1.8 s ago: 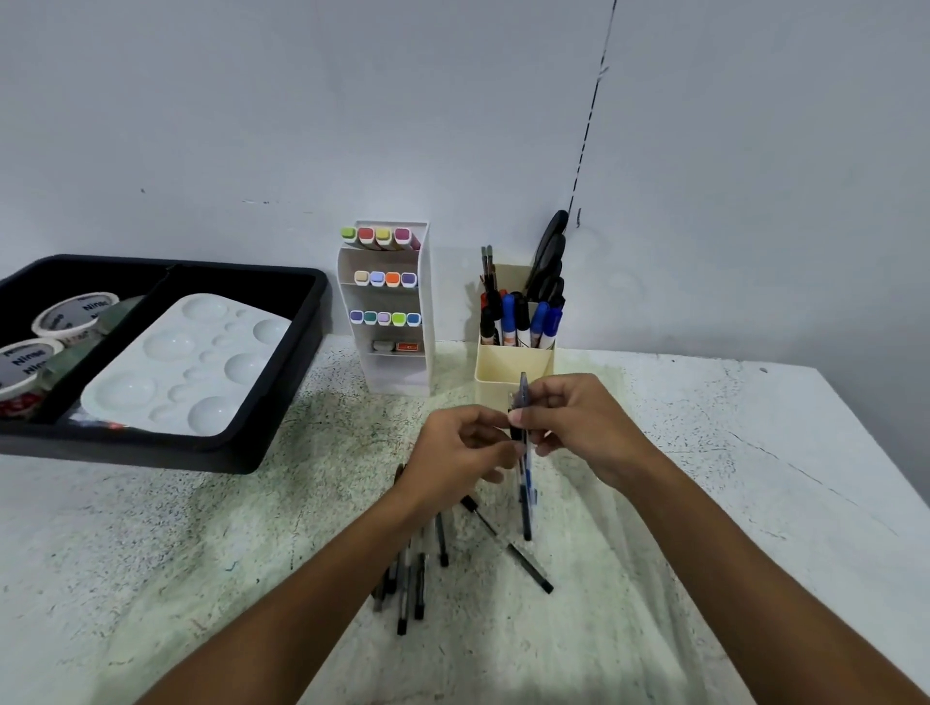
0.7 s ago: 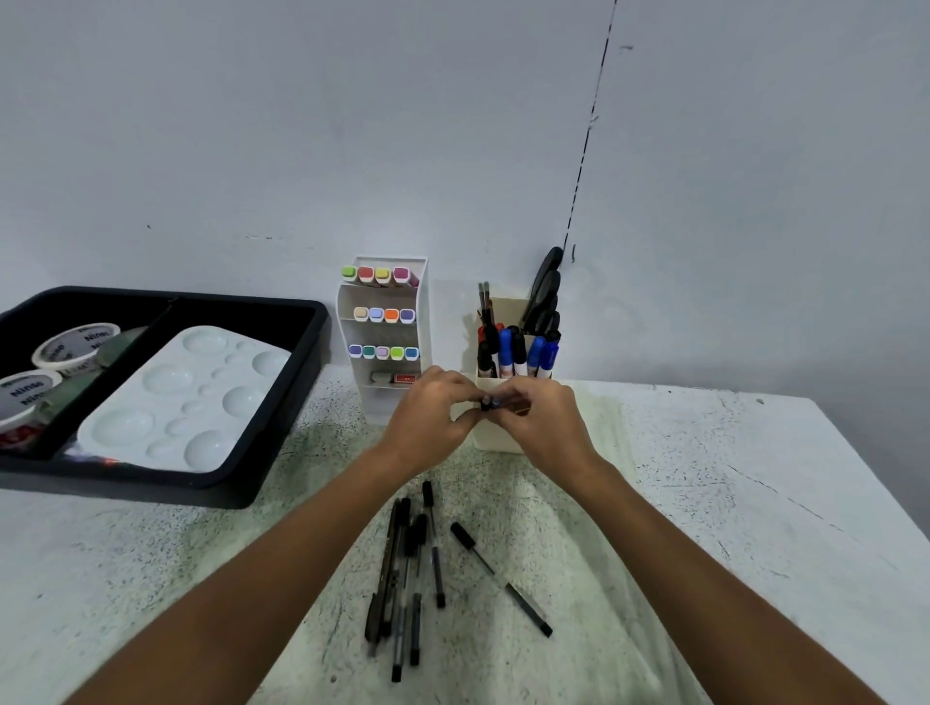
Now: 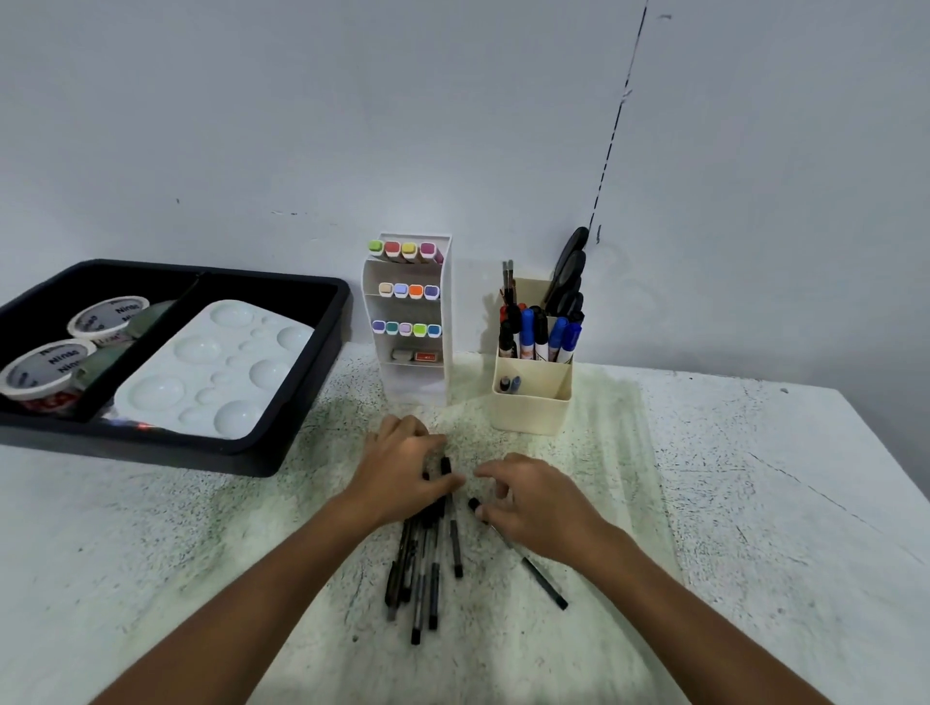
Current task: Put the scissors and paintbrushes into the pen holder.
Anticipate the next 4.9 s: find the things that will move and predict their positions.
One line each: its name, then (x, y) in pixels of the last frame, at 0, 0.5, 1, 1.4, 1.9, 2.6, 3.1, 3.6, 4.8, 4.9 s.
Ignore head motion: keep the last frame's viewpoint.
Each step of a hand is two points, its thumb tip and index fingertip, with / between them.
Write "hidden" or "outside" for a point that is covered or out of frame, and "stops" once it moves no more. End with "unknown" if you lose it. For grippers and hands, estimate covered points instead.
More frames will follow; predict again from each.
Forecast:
black capped ballpoint pen: (452, 519) (456, 511) (544, 355) (539, 375) (518, 381) stops
black capped ballpoint pen: (519, 555) (497, 488) (589, 374) (555, 370) (528, 383) stops
black capped ballpoint pen: (434, 564) (434, 564) (434, 564) (434, 564) (434, 564) (434, 564) (434, 564) (449, 562) (570, 374) (563, 379)
black capped ballpoint pen: (410, 549) (410, 549) (410, 549) (410, 549) (410, 549) (410, 549) (410, 549) (414, 540) (553, 366) (549, 376)
left hand: (468, 473)/(446, 435) (476, 465)/(471, 427) (533, 343)/(535, 318) (537, 380)/(546, 360) (520, 386)/(528, 370) (506, 388)/(514, 360) (436, 488)/(426, 433) (428, 511)/(431, 455) (542, 374)/(550, 359) (538, 382)/(549, 369)
right hand: (481, 496)/(469, 460) (496, 475)/(505, 483) (598, 338)/(603, 330) (557, 374)/(556, 367) (525, 389)/(522, 378) (518, 394)/(510, 363) (439, 507)/(435, 457) (438, 534)/(443, 477) (572, 367)/(567, 355) (566, 379)/(559, 366)

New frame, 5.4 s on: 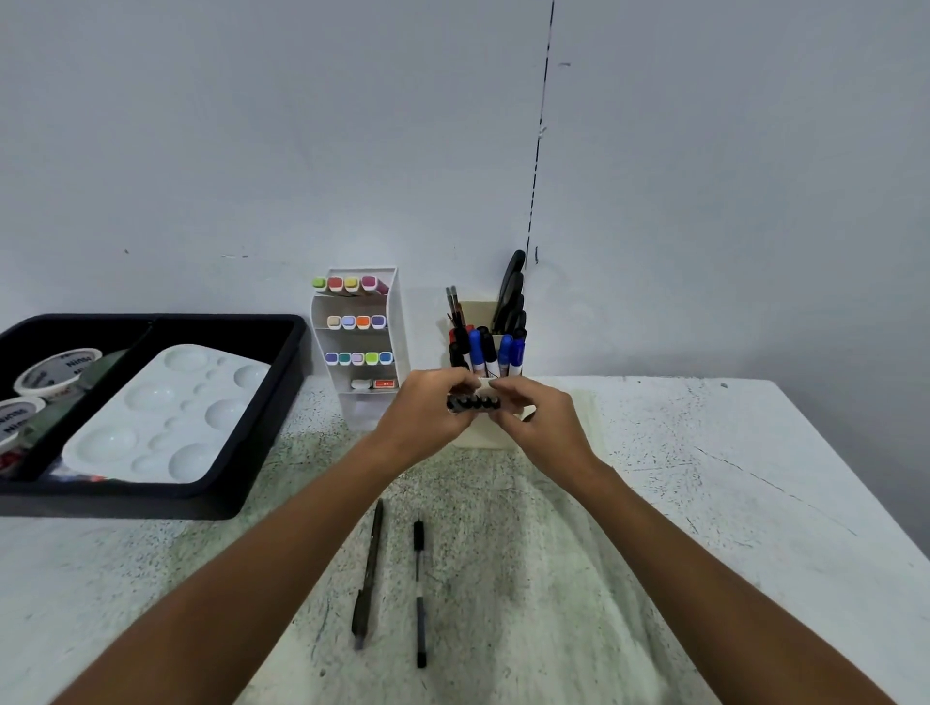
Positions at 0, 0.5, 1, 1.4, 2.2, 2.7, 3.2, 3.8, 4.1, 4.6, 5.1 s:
black capped ballpoint pen: (420, 593) (420, 593) (420, 593) (420, 593) (420, 593) (424, 595) (521, 523) (540, 378) (532, 379) (519, 402) (519, 403)
dark retractable pen: (368, 574) (368, 574) (368, 574) (368, 574) (368, 574) (355, 572) (461, 506) (504, 382) (507, 389) (506, 400) (509, 402)
left hand: (476, 409)/(480, 386) (472, 405)/(482, 388) (469, 416)/(473, 375) (466, 410)/(474, 383) (417, 444)/(418, 411) (382, 523)/(385, 480) (467, 460)/(475, 428) (514, 379)/(519, 359) (510, 394)/(515, 359) (509, 408)/(512, 392) (498, 413)/(502, 373)
right hand: (494, 411)/(490, 380) (486, 405)/(480, 391) (493, 415)/(488, 384) (485, 410)/(473, 390) (483, 424)/(475, 403) (413, 534)/(409, 492) (510, 464)/(498, 441) (554, 358)/(554, 333) (532, 382)/(527, 357) (519, 407)/(514, 401) (517, 415)/(511, 385)

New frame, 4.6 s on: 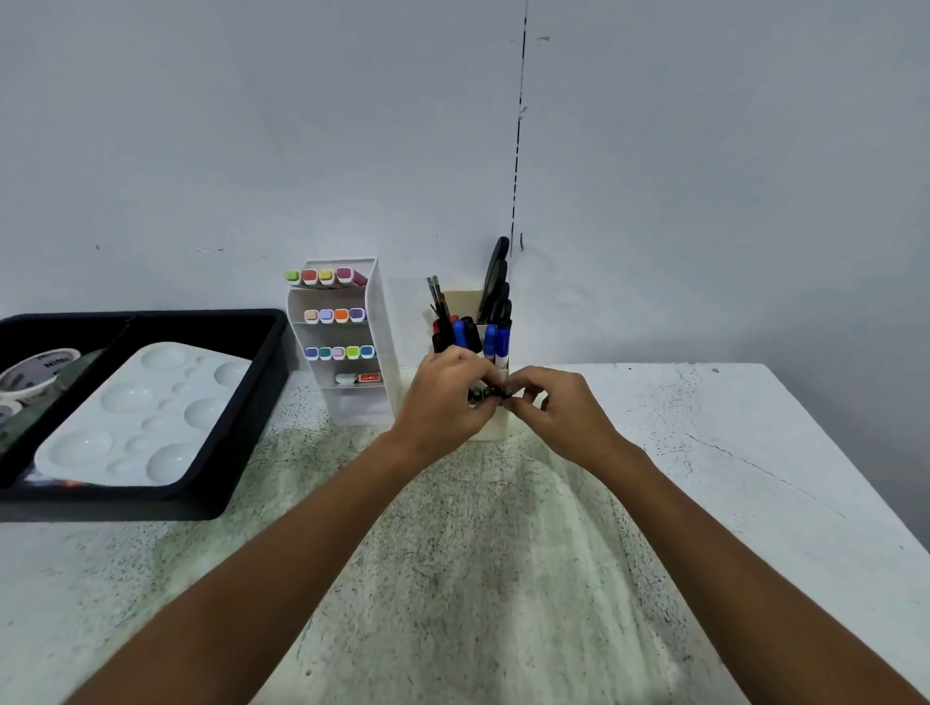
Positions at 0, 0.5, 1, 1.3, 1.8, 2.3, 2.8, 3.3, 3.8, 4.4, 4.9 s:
black-handled scissors: (496, 282) (496, 282) (496, 282) (496, 282) (496, 282) (496, 282) (494, 282) (496, 285) (551, 285) stops
left hand: (495, 400)/(497, 384) (484, 405)/(487, 365) (456, 414)/(456, 373) (447, 434)/(412, 366) (464, 416)/(441, 360) (464, 423)/(439, 369) (461, 425)/(437, 374) (461, 425)/(437, 371) (458, 425)/(433, 369) (463, 422)/(437, 359) (484, 422)/(459, 359)
right hand: (505, 398)/(500, 393) (503, 407)/(496, 376) (493, 410)/(483, 378) (515, 409)/(522, 352) (484, 421)/(499, 359) (538, 353)/(538, 313) (499, 294)/(503, 234) (499, 300)/(504, 241) (529, 320)/(523, 271) (471, 439)/(490, 368) (502, 429)/(515, 374)

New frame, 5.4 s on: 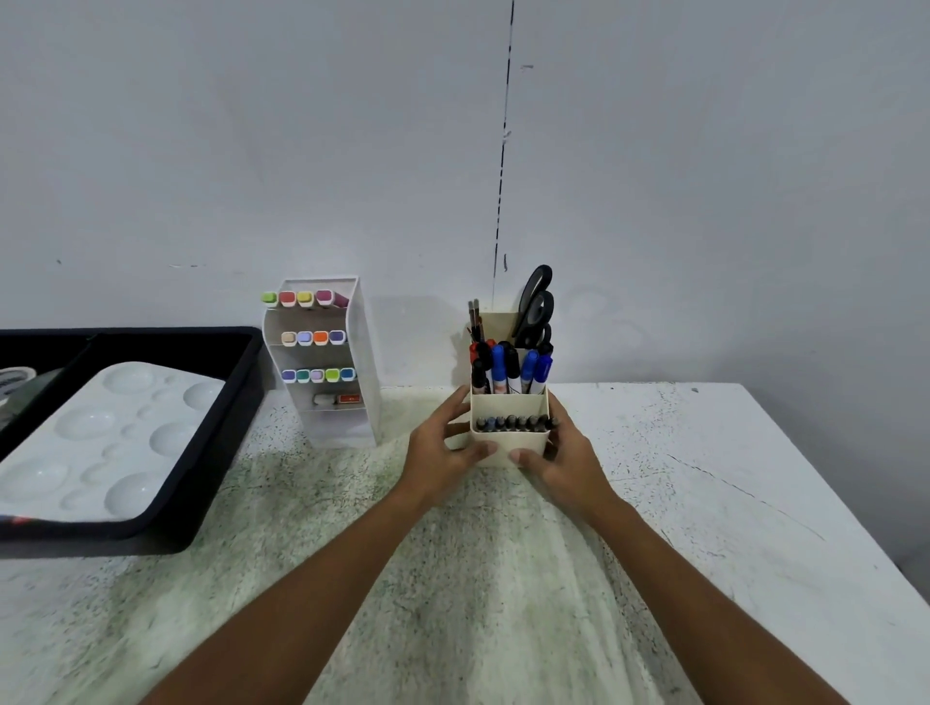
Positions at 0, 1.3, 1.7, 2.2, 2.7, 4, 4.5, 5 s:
white marker organizer: (321, 360) (385, 372) (413, 365) (416, 365) (414, 363) (414, 374) stops
left hand: (493, 443)/(467, 384) (434, 439)/(358, 413) (463, 432)/(381, 407) (469, 430)/(381, 407) (472, 428)/(382, 405) (390, 314)/(404, 295) (370, 327)/(380, 295) (420, 387)/(415, 335)
right hand: (516, 456)/(528, 396) (500, 456)/(537, 393) (501, 457)/(537, 392) (500, 455)/(534, 396) (501, 453)/(534, 397) (442, 309)/(429, 291) (459, 314)/(454, 285) (445, 350)/(440, 327)

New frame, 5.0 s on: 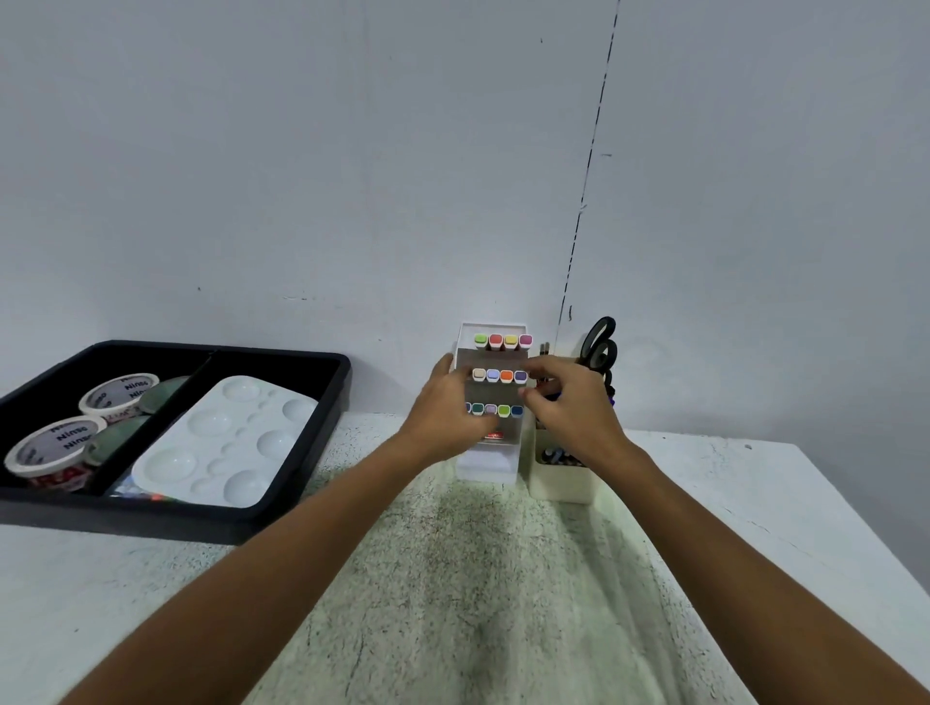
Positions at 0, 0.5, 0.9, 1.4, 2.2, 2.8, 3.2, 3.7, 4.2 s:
left hand: (496, 415)/(493, 370) (493, 447)/(485, 386) (498, 412)/(502, 382) (483, 360)/(486, 365) (495, 409)/(467, 382) (491, 409)/(465, 378) (503, 449)/(468, 409) (486, 468)/(474, 437) (477, 511)/(445, 462)
right hand: (523, 384)/(518, 364) (528, 393)/(519, 360) (518, 380)/(513, 366) (517, 371)/(512, 368) (507, 407)/(526, 386) (510, 409)/(530, 401) (610, 368)/(602, 351) (574, 497)/(588, 458) (588, 526)/(612, 493)

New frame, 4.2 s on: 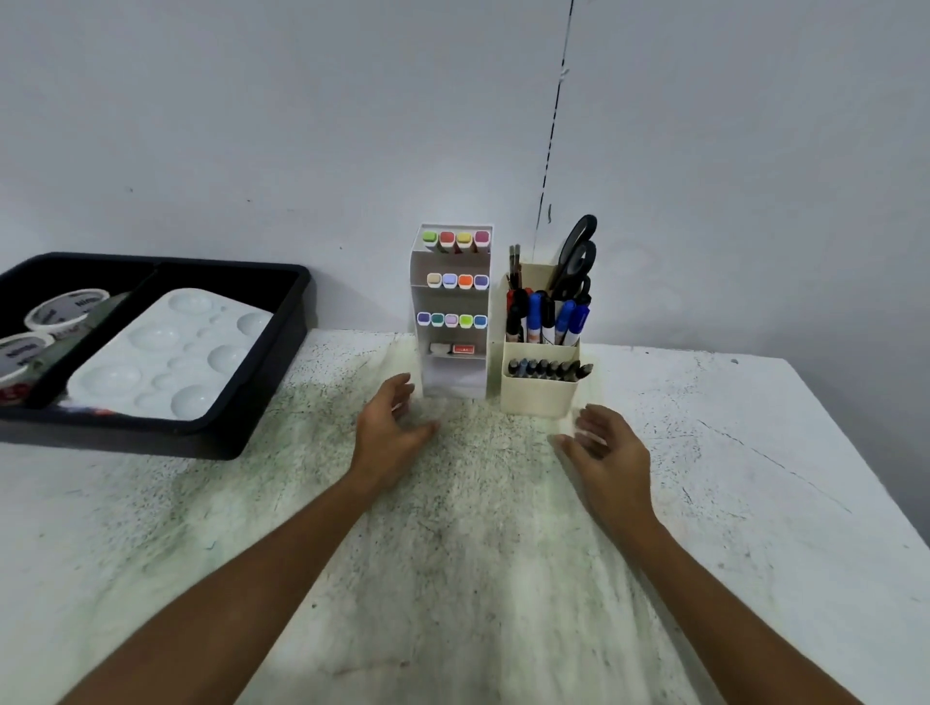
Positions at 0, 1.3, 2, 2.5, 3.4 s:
black tray with tape and palette: (139, 352) (147, 356) (157, 357) (217, 369) (248, 364)
left hand: (442, 425)/(410, 377) outside outside outside (37, 422)/(36, 357)
right hand: (553, 439)/(582, 407) (45, 422)/(214, 333) (77, 426)/(228, 358) (155, 451)/(313, 370) (212, 442)/(357, 362)

